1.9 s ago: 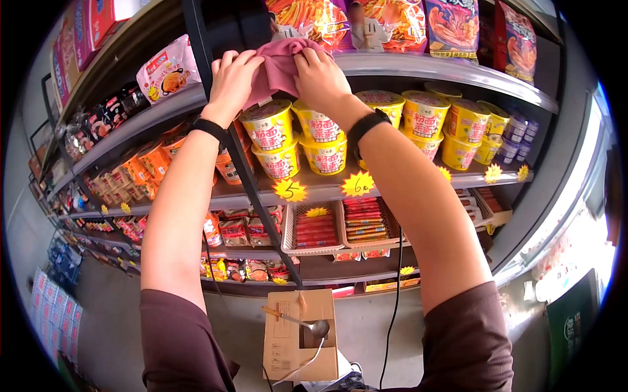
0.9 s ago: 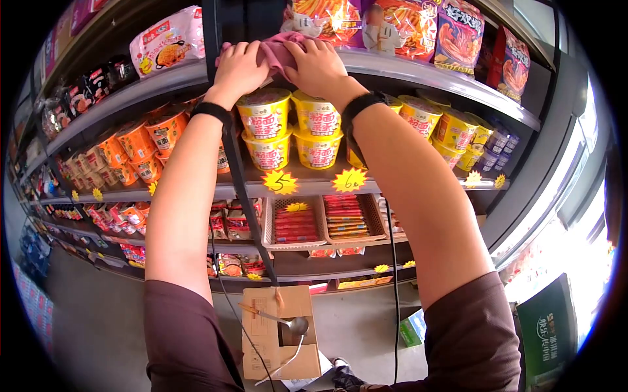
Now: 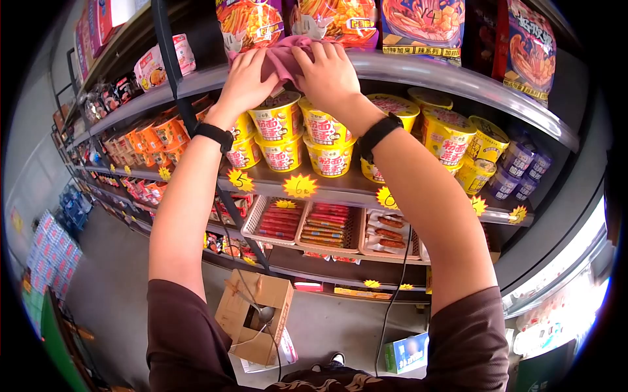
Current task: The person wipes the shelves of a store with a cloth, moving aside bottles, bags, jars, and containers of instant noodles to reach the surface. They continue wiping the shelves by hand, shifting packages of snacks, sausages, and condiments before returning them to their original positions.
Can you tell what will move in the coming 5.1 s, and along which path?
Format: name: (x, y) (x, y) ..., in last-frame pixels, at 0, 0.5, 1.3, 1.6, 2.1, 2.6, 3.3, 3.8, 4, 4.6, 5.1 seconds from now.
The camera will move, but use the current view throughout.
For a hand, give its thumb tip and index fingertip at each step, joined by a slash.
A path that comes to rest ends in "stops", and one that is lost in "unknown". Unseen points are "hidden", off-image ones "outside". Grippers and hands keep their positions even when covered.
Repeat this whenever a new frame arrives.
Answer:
pink cloth: (282, 59) (319, 57) (419, 67) (467, 78) (524, 102) (556, 124) hidden hidden hidden (526, 103) (516, 102)
blue and pink noodle bag: (528, 53) (528, 53) (528, 53) (528, 53) (528, 53) (528, 53) (528, 53) (528, 53) (528, 53) (528, 53) (504, 36)
left hand: (275, 71)/(264, 43) (313, 74)/(298, 41) (405, 82)/(395, 43) (455, 93)/(451, 53) (516, 114)/(516, 81) (553, 140)/(555, 110) unknown
right hand: (302, 71)/(298, 46) (339, 74)/(335, 45) (433, 76)/(439, 54) (477, 89)/(485, 70) (529, 110)/(535, 97) (558, 121)/(559, 114) unknown

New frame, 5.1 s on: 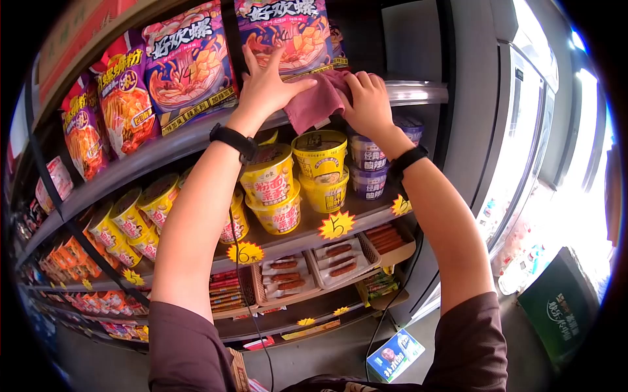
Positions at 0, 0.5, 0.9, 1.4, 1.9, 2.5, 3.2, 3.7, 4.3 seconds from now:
pink cloth: (318, 99) (325, 101) (328, 100) (276, 112) (239, 124) (244, 120) (182, 142) (170, 148) (164, 150)
blue and pink noodle bag: (286, 35) (315, 32) (324, 33) stops
blue and pink noodle bag: (189, 67) (189, 67) (189, 67) (188, 68) (204, 60) (225, 55) stops
purple and orange noodle bag: (126, 100) (126, 100) (126, 100) (126, 100) (126, 100) (123, 104) (145, 92) stops
purple and orange noodle bag: (84, 129) (84, 129) (84, 129) (84, 129) (84, 129) (84, 129) (84, 129) (83, 138) (100, 130)
left hand: (311, 81)/(278, 42) (335, 84)/(317, 56) (333, 82)/(324, 61) (211, 87)/(192, 60) (209, 100)/(204, 61) (168, 85)/(150, 62) (152, 118)/(121, 89) (100, 130)/(71, 119) (108, 144)/(83, 125)
right hand: (338, 91)/(347, 81) (344, 102)/(348, 80) (348, 95)/(349, 82) (307, 99)/(312, 79) (263, 110)/(271, 91) (265, 109)/(266, 89) (199, 132)/(202, 111) (184, 139)/(185, 116) (177, 143)/(178, 118)

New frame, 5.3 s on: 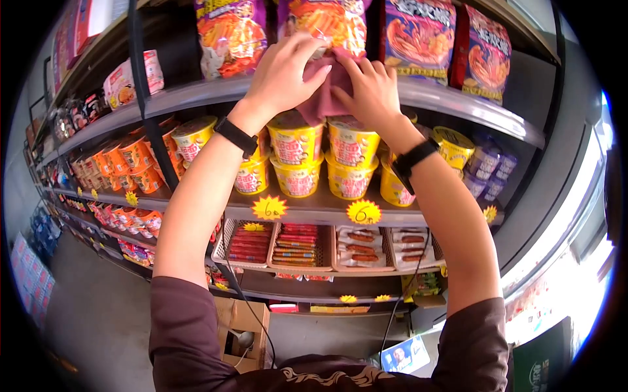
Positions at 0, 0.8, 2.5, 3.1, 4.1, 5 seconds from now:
pink cloth: (327, 88) (467, 111) hidden (491, 194) (488, 203) (487, 199)
left hand: (325, 64)/(323, 43) (465, 109)/(461, 84) unknown
right hand: (334, 87)/(344, 58) (479, 108)/(484, 95) unknown

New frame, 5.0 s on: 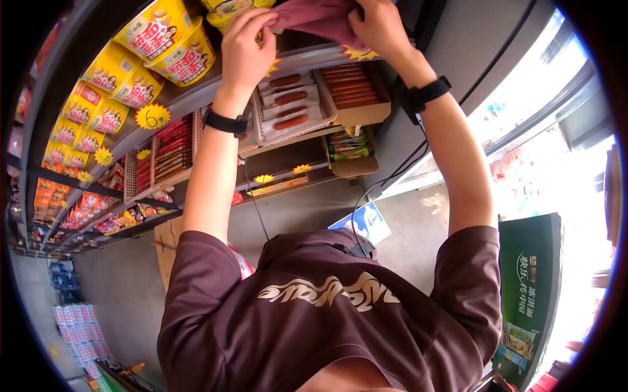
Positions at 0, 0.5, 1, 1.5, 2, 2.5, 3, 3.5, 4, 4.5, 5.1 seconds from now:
pink cloth: (314, 17) (282, 53) (283, 54) (290, 56) (300, 85) (276, 78) (280, 94) (285, 134) (279, 175) (279, 174) (284, 153)
left hand: (269, 22)/(278, 10) (249, 30)/(252, 17) (244, 47)/(246, 39) (251, 41)/(256, 33) (302, 42)/(314, 41) (219, 40)/(223, 33) (248, 63)/(244, 51) (252, 128)/(247, 119) (256, 183)/(256, 183) (258, 183)/(259, 181) (275, 155)/(273, 146)
right hand: (359, 8)/outside (290, 48)/(286, 35) (302, 51)/(300, 43) (317, 59)/(321, 41) (312, 68)/(320, 38) (308, 71)/(321, 67) (306, 86)/(316, 79) (309, 109)/(318, 102) (292, 173)/(297, 159) (290, 181)/(296, 164) (291, 147)/(293, 136)

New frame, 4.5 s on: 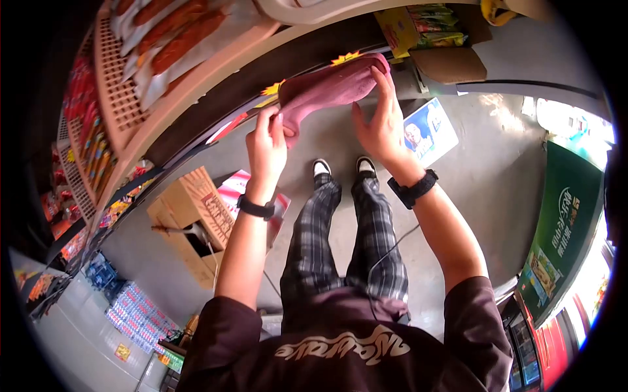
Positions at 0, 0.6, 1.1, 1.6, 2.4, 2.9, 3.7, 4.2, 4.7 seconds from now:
pink cloth: (329, 88) (311, 37) (317, 21) (326, 16) (329, 25) (337, 31) (389, 60) (401, 55) (402, 59)
left hand: (280, 113)/(281, 108) (293, 43)/(285, 29) (316, 44)/(319, 33) (326, 37)/(328, 26) (323, 51)/(320, 38) (325, 54)/(322, 46) (371, 57)/(376, 46) (397, 57)/(397, 38) (396, 59)/(400, 43)
right hand: (358, 102)/(376, 64) (322, 25)/(324, 4) (321, 44)/(325, 27) (328, 34)/(333, 3) (343, 39)/(338, 19) (352, 34)/(350, 28) (398, 74)/(399, 72) (406, 62)/(416, 53) (406, 64)/(416, 55)

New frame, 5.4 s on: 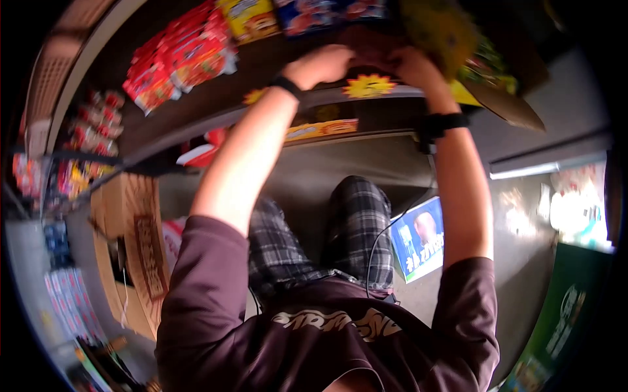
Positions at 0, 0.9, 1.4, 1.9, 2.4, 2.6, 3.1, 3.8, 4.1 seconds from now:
pink cloth: (371, 49) (255, 73) (211, 89) (167, 113) (150, 125) (147, 126) (166, 118) (184, 105) (181, 113)
left hand: (347, 61)/(352, 56) (235, 79)/(233, 89) (199, 104)/(194, 107) (156, 125)/(155, 126) (141, 130)/(140, 132) (144, 133)/(138, 134) (161, 133)/(159, 129) (182, 127)/(182, 110) (174, 127)/(169, 112)
right hand: (398, 63)/(387, 56) (266, 68)/(264, 63) (207, 104)/(225, 97) (176, 136)/(178, 111) (155, 145)/(158, 122) (150, 137)/(157, 124) (178, 112)/(181, 106) (197, 115)/(197, 106) (201, 114)/(202, 109)

